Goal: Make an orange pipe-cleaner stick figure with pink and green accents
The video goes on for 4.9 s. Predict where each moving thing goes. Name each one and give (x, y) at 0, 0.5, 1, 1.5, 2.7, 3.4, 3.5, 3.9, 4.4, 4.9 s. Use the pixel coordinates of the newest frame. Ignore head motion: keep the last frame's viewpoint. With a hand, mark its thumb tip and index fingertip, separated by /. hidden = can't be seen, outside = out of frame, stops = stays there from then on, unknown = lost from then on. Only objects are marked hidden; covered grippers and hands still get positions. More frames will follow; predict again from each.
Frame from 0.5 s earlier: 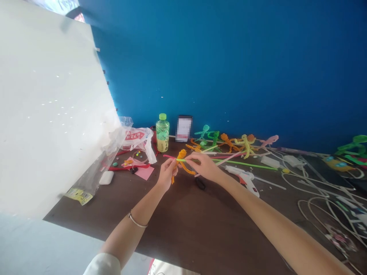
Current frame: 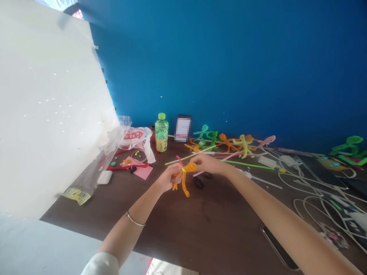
orange pipe-cleaner figure with pink stem: (186, 170) (188, 174) (186, 175) (189, 183) (185, 168) (187, 169) (188, 170) (187, 169) (181, 165) (182, 163)
light green pipe cleaner: (201, 159) (217, 146) (217, 151) (209, 156) (221, 159) (215, 161) (196, 173) (224, 200) (219, 199) (238, 186)
left hand: (182, 166)/(179, 171) (187, 168)/(183, 175) (183, 165)/(182, 173) (188, 174)/(186, 178) (189, 174)/(187, 175) (189, 176)/(189, 175) (190, 177)/(190, 176) (189, 177)/(188, 177) (185, 171)/(183, 172) (187, 169)/(184, 171)
right hand: (188, 168)/(189, 172) (189, 163)/(190, 167) (189, 166)/(187, 168) (190, 173)/(188, 178) (196, 173)/(190, 174) (196, 174)/(190, 178) (194, 172)/(190, 176) (190, 174)/(192, 172) (188, 171)/(189, 172) (197, 172)/(193, 175)

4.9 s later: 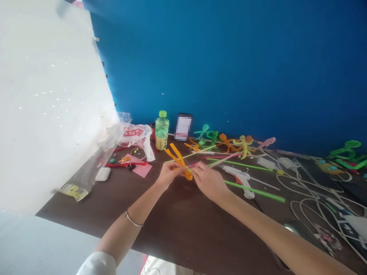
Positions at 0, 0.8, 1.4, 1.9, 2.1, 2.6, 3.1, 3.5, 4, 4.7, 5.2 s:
orange pipe-cleaner figure with pink stem: (182, 162) (184, 168) (181, 163) (186, 171) (184, 170) (180, 163) (183, 165) (182, 167) (182, 164) (184, 170) (184, 166)
light green pipe cleaner: (238, 186) (214, 204) (233, 183) (194, 174) (214, 189) (232, 183) (229, 166) (213, 191) (232, 172) (217, 197) (234, 192)
left hand: (187, 168)/(184, 170) (186, 174)/(185, 174) (186, 168)/(183, 170) (187, 179)/(187, 177) (185, 175)/(187, 172) (185, 168)/(183, 169) (187, 172)/(185, 172) (185, 171)/(185, 171) (186, 170)/(184, 170) (189, 176)/(189, 177) (189, 170)/(186, 172)
right hand: (197, 172)/(192, 174) (190, 172)/(190, 171) (198, 173)/(193, 175) (192, 171)/(193, 174) (189, 171)/(190, 174) (195, 172)/(193, 175) (198, 167)/(194, 171) (190, 167)/(191, 172) (200, 171)/(194, 172) (193, 173)/(195, 174) (202, 177)/(197, 178)

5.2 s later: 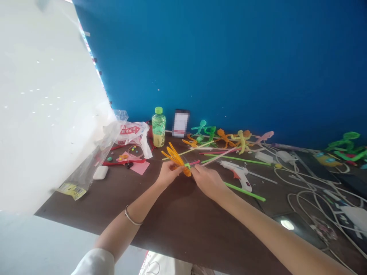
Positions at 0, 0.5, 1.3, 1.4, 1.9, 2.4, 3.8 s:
orange pipe-cleaner figure with pink stem: (181, 162) (179, 168) (181, 173) (181, 172) (176, 165) (177, 166) (171, 162)
light green pipe cleaner: (231, 186) (225, 166) (192, 175) (214, 174) (224, 171) (188, 166) (218, 171)
left hand: (185, 166)/(183, 168) (186, 172)/(187, 165) (189, 179)/(190, 181) (189, 179)/(191, 181) (185, 166)/(186, 169) (185, 168)/(186, 169) (179, 161)/(180, 163)
right hand: (199, 173)/(195, 174) (197, 167)/(191, 168) (194, 175)/(195, 178) (193, 173)/(195, 177) (195, 174)/(191, 175) (187, 163)/(187, 168) (186, 166)/(187, 172)

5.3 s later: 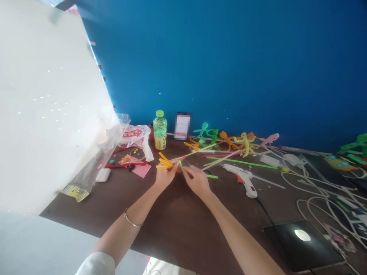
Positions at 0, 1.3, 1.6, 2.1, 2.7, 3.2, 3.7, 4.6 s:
orange pipe-cleaner figure with pink stem: (168, 164) (175, 174) (175, 167) (173, 169) (179, 176) (177, 175) (178, 172) (174, 169)
light green pipe cleaner: (208, 176) (192, 170) (216, 180) (218, 182) (221, 184) (191, 171) (193, 173) (189, 171)
left hand: (178, 162)/(180, 161) (183, 172)/(185, 177) (185, 169)/(187, 169) (180, 166)/(184, 164) (176, 172)/(187, 168) (186, 173)/(186, 175) (190, 177)/(190, 178) (183, 168)/(186, 167)
right hand: (185, 169)/(182, 170) (194, 167)/(192, 169) (191, 171)/(188, 173) (192, 171)/(189, 170) (194, 170)/(191, 169) (194, 168)/(193, 171) (194, 169)/(196, 176) (194, 174)/(188, 172)

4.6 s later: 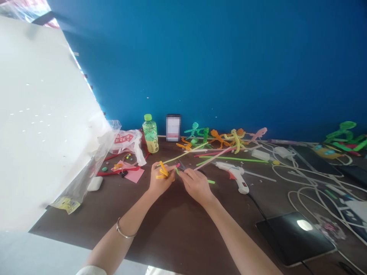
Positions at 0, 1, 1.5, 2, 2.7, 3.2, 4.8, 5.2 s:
orange pipe-cleaner figure with pink stem: (165, 172) (166, 172) (165, 170) (171, 175) (164, 169) (167, 172) (164, 169) (171, 174)
light green pipe cleaner: (179, 173) (182, 172) (179, 173) (185, 177) (178, 170) (182, 173) stops
left hand: (173, 170)/(177, 169) (179, 174)/(179, 175) (175, 169)/(177, 171) (180, 180)/(182, 184) (173, 169)/(175, 169) (180, 178)/(179, 178) (174, 169)/(177, 169) (175, 175)/(178, 177)

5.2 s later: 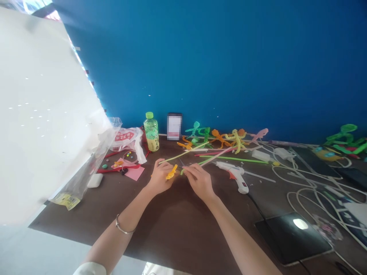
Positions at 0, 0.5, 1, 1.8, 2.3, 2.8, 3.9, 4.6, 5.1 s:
orange pipe-cleaner figure with pink stem: (171, 173) (164, 168) (170, 170) (170, 169) (170, 171) (164, 164) (164, 168) (168, 170) (166, 166)
right hand: (186, 171)/(182, 169) (182, 174)/(181, 176) (187, 171)/(182, 169) (185, 175)/(182, 178) (184, 173)/(182, 174) (182, 174)/(178, 174) (186, 172)/(183, 173) (184, 171)/(183, 173) (183, 174)/(180, 174)

